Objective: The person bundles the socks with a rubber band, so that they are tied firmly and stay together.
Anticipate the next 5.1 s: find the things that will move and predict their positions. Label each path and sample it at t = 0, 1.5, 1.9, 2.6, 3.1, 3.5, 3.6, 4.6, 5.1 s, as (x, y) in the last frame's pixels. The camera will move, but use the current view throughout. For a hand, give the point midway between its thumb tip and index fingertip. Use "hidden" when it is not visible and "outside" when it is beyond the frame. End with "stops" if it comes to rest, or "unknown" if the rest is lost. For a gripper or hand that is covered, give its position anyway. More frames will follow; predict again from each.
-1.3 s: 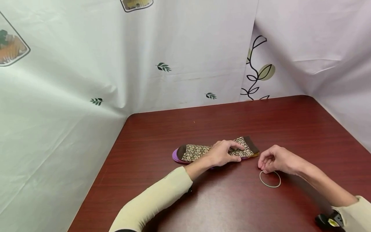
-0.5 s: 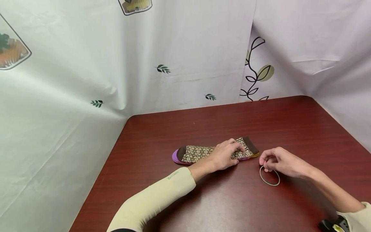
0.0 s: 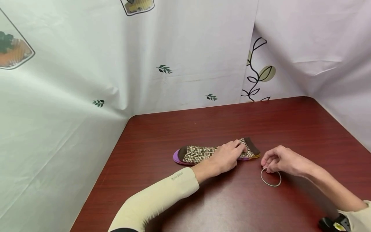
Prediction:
pale green rubber band: (271, 177) (265, 161) (266, 159) (265, 153) (262, 152) (256, 148) (255, 148) (251, 146) (251, 146)
left hand: (240, 157) (241, 155) (241, 155) (241, 152) (241, 149) (243, 148) (244, 149) (241, 152) (241, 148)
right hand: (265, 171) (262, 159) (259, 157) (259, 149) (256, 146) (251, 142) (250, 142) (245, 143) (244, 142)

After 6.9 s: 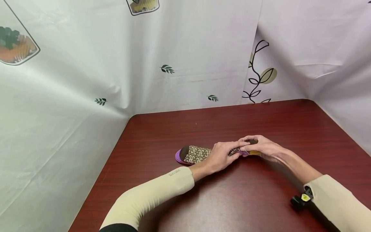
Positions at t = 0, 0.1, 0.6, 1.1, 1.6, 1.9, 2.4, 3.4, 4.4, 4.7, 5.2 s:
left hand: (244, 149) (244, 151) (241, 150) (241, 149) (241, 151) (241, 150) (238, 148) (232, 140) stops
right hand: (238, 147) (239, 148) (242, 145) (242, 144) (242, 145) (242, 144) (241, 144) (244, 153) (241, 169) (239, 169) (235, 168)

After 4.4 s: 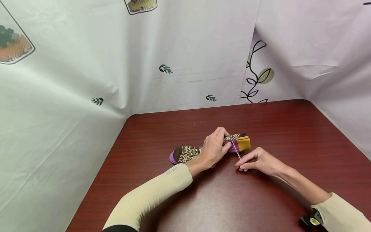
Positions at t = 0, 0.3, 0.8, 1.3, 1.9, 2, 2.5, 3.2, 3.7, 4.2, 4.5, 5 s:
right hand: (238, 169) (236, 169) (231, 168) (231, 168) (228, 163) (228, 161) (226, 158) (238, 145) (242, 145) (245, 146) (244, 148) (239, 146)

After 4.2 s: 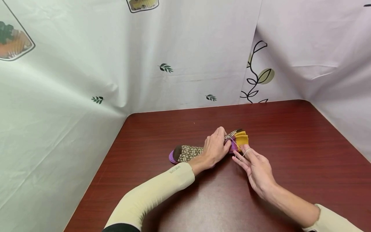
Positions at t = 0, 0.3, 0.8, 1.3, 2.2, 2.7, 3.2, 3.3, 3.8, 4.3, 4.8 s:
pale green rubber band: (237, 147) (237, 148) (234, 145) (236, 145) (238, 148) (241, 151) (243, 154) (244, 154) (246, 155) (245, 154) (243, 155)
left hand: (226, 139) (225, 138) (224, 137) (227, 138) (236, 147) (236, 153) (236, 156) (236, 156) (237, 157) (237, 160) (237, 161)
right hand: (245, 146) (244, 148) (239, 146) (240, 146) (239, 143) (239, 146) (239, 148) (239, 147) (240, 148) (237, 149) (235, 152)

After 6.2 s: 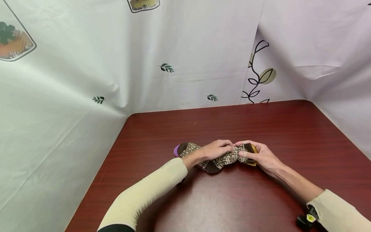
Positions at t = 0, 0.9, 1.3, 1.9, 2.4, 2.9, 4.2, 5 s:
right hand: (236, 151) (236, 151) (237, 152) (238, 152) (242, 153) (242, 155) (242, 157) (239, 154)

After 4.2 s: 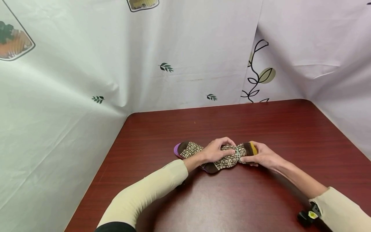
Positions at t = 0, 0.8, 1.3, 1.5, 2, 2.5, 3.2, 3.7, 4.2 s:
left hand: (235, 151) (234, 150) (235, 151) (235, 151) (235, 149) (234, 149) (220, 156) (210, 150) unknown
right hand: (241, 157) (239, 154) (238, 152) (239, 152) (239, 150) (239, 150) (241, 150) (243, 148) unknown

